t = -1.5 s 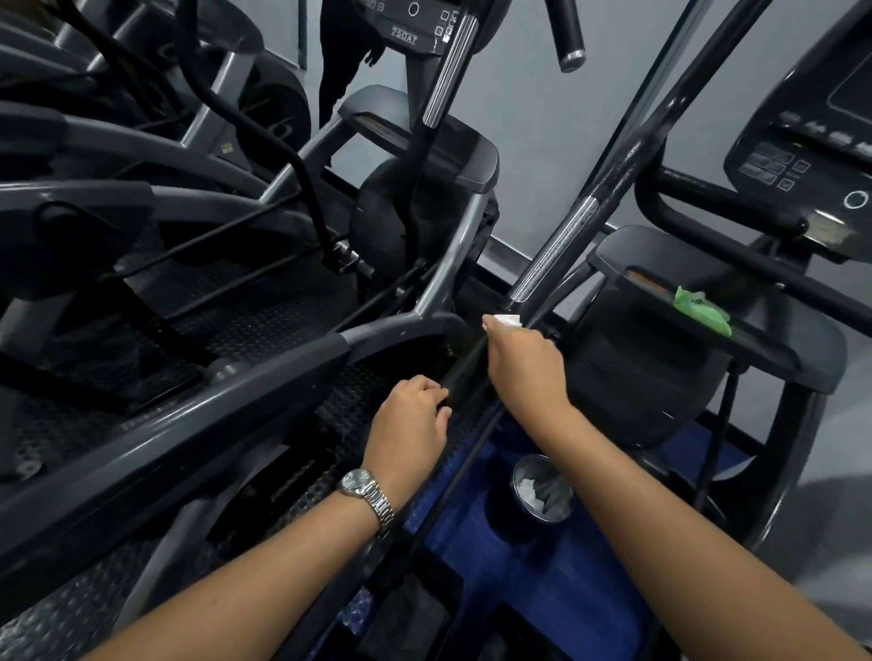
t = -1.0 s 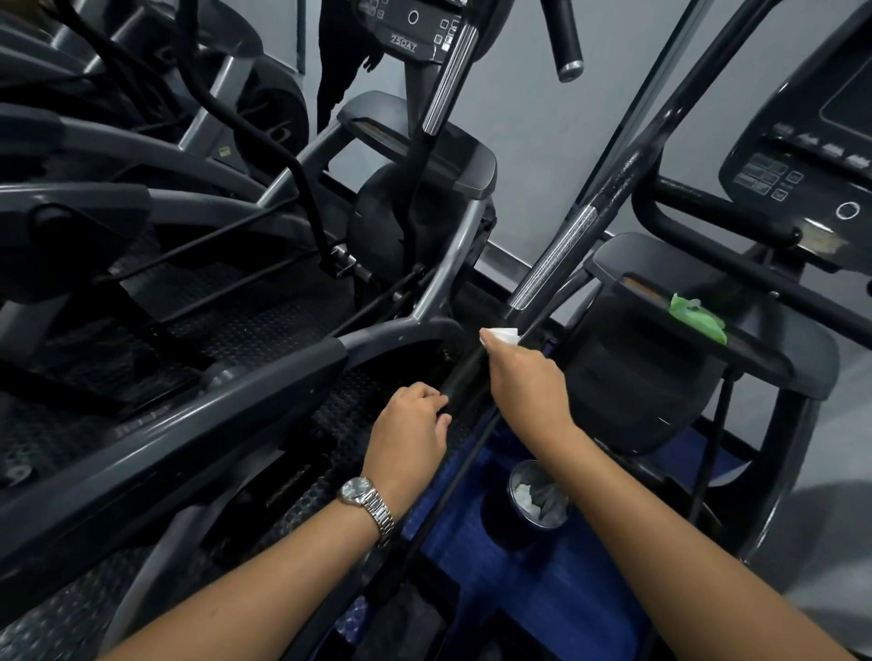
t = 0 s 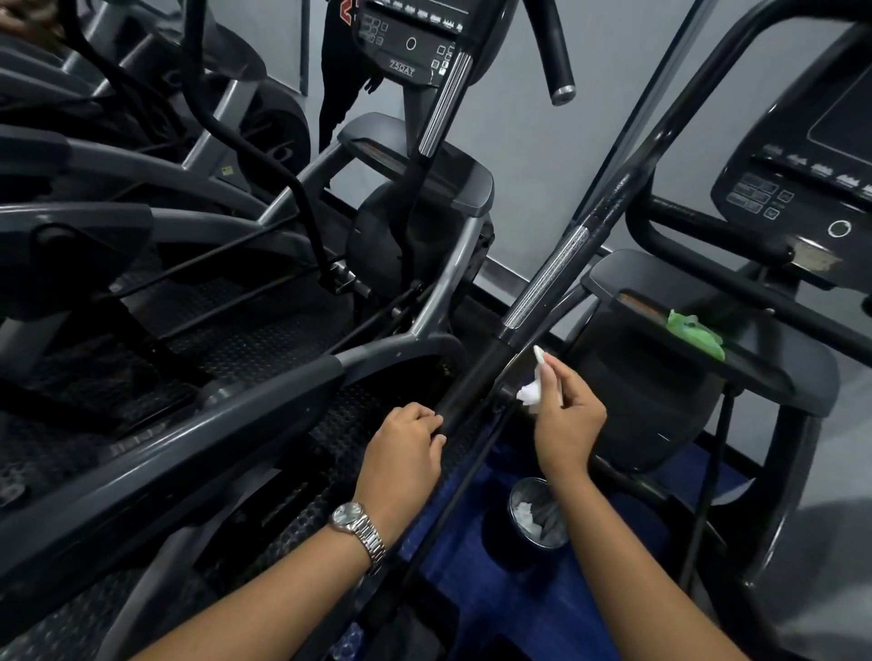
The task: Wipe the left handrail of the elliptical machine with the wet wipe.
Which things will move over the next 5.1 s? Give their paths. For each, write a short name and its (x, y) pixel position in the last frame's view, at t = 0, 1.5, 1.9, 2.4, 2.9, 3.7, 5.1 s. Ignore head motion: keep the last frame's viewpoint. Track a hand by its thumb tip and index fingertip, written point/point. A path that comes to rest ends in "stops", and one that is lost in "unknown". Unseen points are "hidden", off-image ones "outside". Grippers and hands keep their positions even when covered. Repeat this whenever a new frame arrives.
white wet wipe: (533, 382) (529, 346) (535, 330) (548, 302) (519, 320) (549, 290) (557, 273)
left hand: (445, 425)/(443, 405) (485, 378)/(478, 354) (485, 376)/(479, 351) (484, 378)/(478, 353) (486, 378)/(480, 352) (500, 378)/(468, 328) (497, 377)/(472, 332)
right hand: (543, 367)/(544, 352) (521, 333)/(526, 325) (531, 324)/(537, 311) (538, 310)/(539, 296) (515, 330)/(510, 317) (540, 302)/(535, 288) (550, 289)/(540, 270)

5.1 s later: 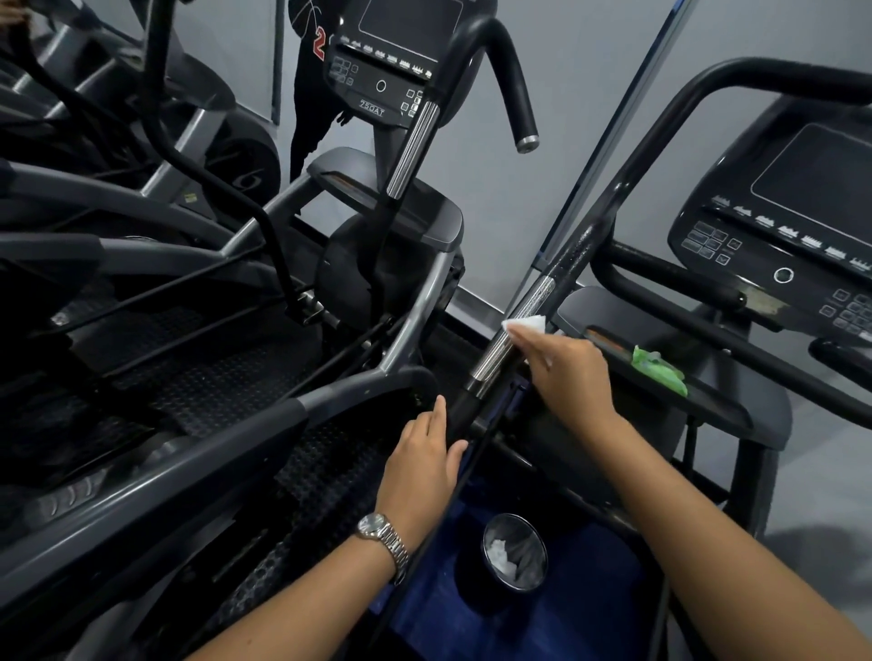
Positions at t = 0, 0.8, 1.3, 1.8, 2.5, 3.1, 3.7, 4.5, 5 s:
white wet wipe: (525, 326) (528, 334) (510, 352) (534, 335) (542, 325) (551, 315) (580, 280) (520, 297) (514, 309)
left hand: (466, 433)/(439, 385) (467, 435)/(441, 386) (468, 436)/(443, 387) (468, 436)/(442, 387) (468, 437)/(443, 388) (509, 375)/(486, 336) stops
right hand: (519, 341)/(508, 322) (513, 348)/(517, 323) (498, 372)/(500, 346) (523, 349)/(527, 324) (532, 334)/(538, 311) (538, 326)/(540, 302) (563, 285)/(566, 268) (530, 312)/(516, 306) (545, 312)/(519, 313)

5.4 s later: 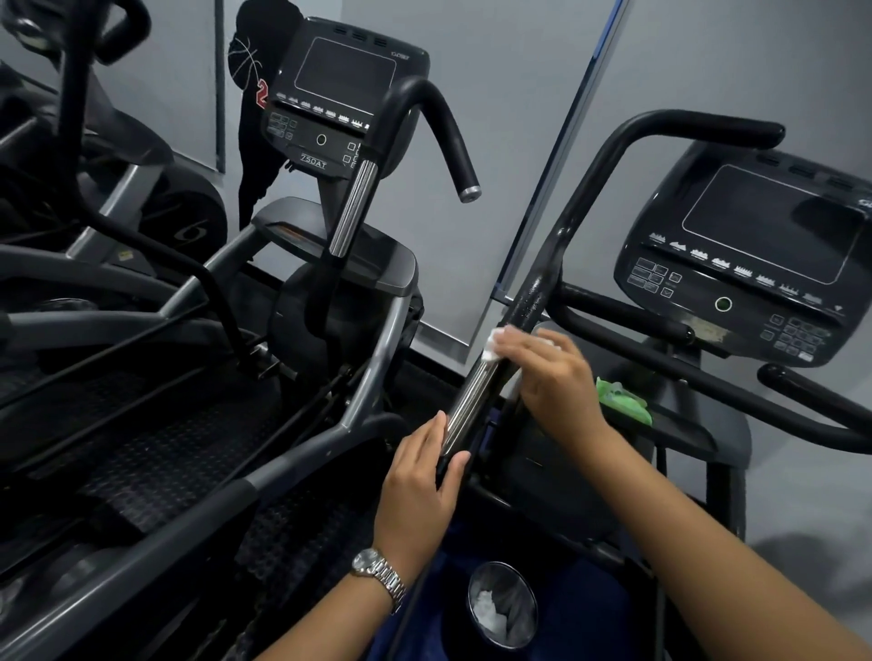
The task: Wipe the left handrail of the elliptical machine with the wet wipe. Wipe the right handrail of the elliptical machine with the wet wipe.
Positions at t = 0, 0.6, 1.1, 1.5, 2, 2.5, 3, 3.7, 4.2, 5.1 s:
white wet wipe: (496, 346) (518, 397) (524, 408) (547, 397) (572, 355) (504, 320) (514, 322) (530, 300) (541, 302) (546, 279)
left hand: (467, 453)/(444, 412) (486, 420)/(460, 376) (511, 396)/(510, 395) (542, 428)/(554, 422) (545, 393)/(546, 362) (502, 382)/(497, 348) (502, 382)/(498, 346) (508, 361)/(505, 330) stops
right hand: (526, 354)/(495, 342) (522, 385)/(517, 383) (546, 391)/(547, 403) (557, 388)/(530, 392) (573, 341)/(572, 336) (519, 319)/(505, 316) (528, 325)/(514, 318) (533, 308)/(533, 299) (540, 301)/(542, 299) (547, 287)/(549, 281)

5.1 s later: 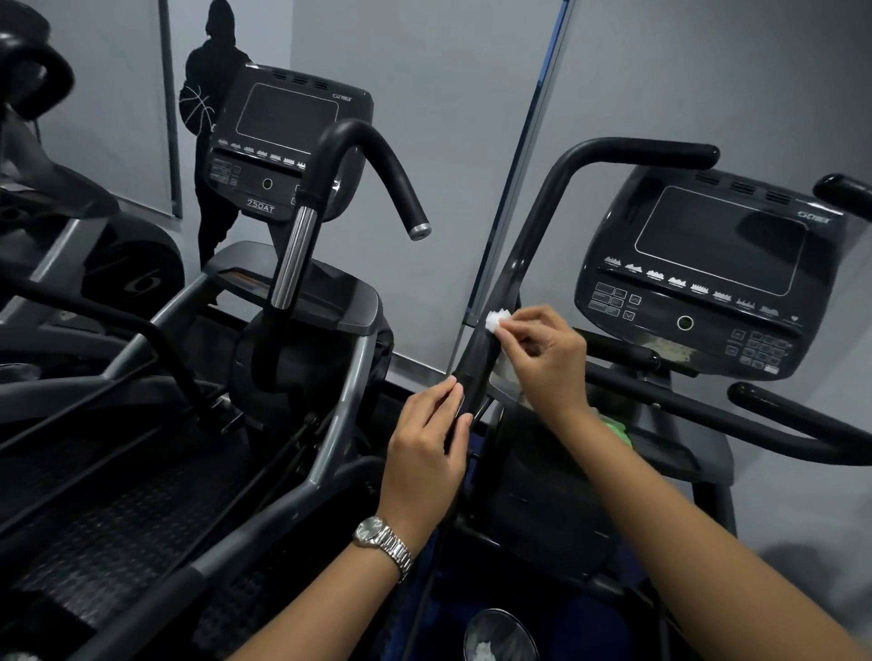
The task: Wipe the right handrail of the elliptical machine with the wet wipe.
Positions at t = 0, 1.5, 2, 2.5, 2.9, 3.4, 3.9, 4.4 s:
white wet wipe: (497, 322) (464, 347) (490, 312) (505, 309) (497, 307) (504, 294) (508, 298) (514, 298)
left hand: (465, 419)/(459, 383) (466, 420)/(461, 383) (474, 389)/(469, 356) (494, 365)/(482, 327) stops
right hand: (499, 330)/(500, 323) (476, 355)/(462, 346) (500, 322)/(493, 302) (510, 327)/(507, 307) (507, 318)/(498, 301) (512, 306)/(501, 288) (508, 321)/(516, 287) (514, 318)/(515, 290)

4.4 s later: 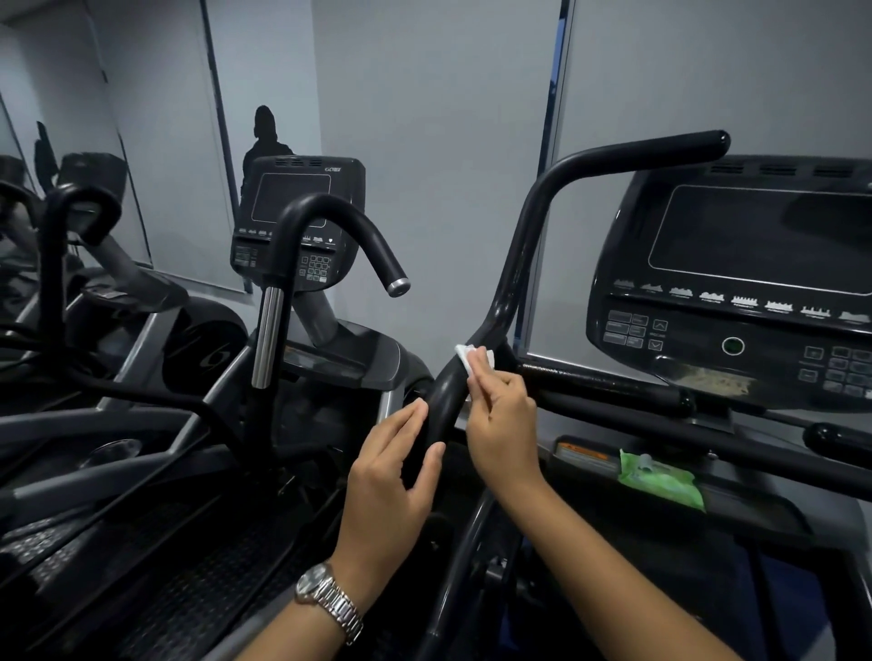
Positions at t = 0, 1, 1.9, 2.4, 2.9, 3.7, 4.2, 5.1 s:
white wet wipe: (471, 356) (490, 323) (456, 350) (467, 353) (476, 332) (476, 323) (493, 304) (494, 320)
left hand: (441, 446)/(426, 401) (451, 419)/(438, 379) (463, 396)/(455, 375) (463, 398)/(444, 373) (476, 377)/(466, 356) (481, 374)/(476, 348) stops
right hand: (474, 379)/(472, 346) (502, 352)/(478, 316) (482, 369)/(450, 357) (488, 361)/(464, 346) (495, 353)/(467, 331) (494, 344)/(471, 328) (533, 321)/(491, 311) (513, 347)/(490, 313)

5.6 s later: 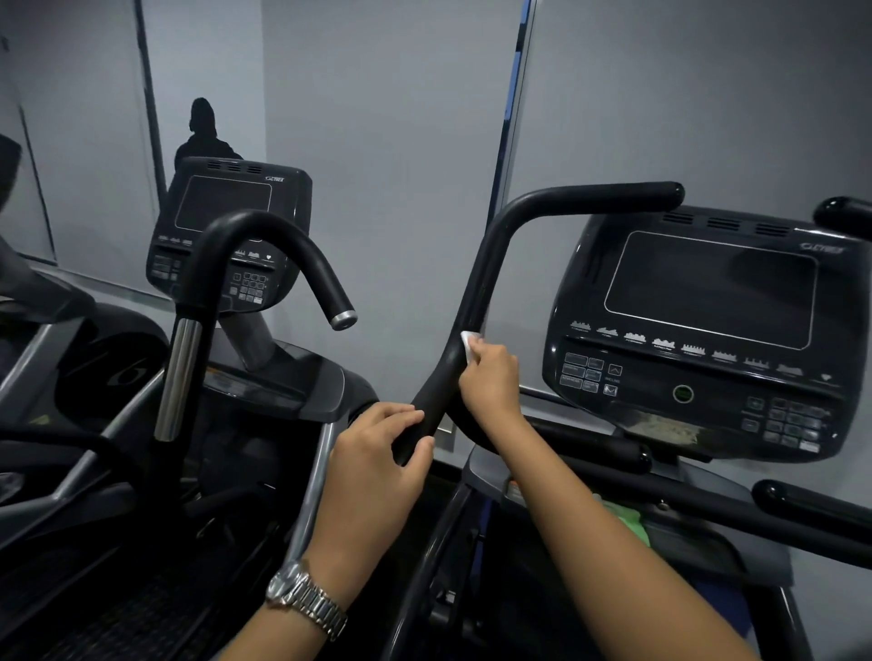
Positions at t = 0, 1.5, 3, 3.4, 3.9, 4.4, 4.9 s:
white wet wipe: (469, 343) (477, 408) (496, 414) (515, 416) (512, 418) (547, 433) (601, 432)
left hand: (432, 439)/(428, 410) (430, 439)/(424, 411) (434, 414)/(436, 398) (433, 420)/(436, 398) stops
right hand: (482, 365)/(469, 345) (501, 433)/(479, 415) (520, 445)/(487, 420) (542, 449)/(509, 415) (538, 448)/(506, 417) (584, 486)/(544, 444) (637, 470)/(603, 439)

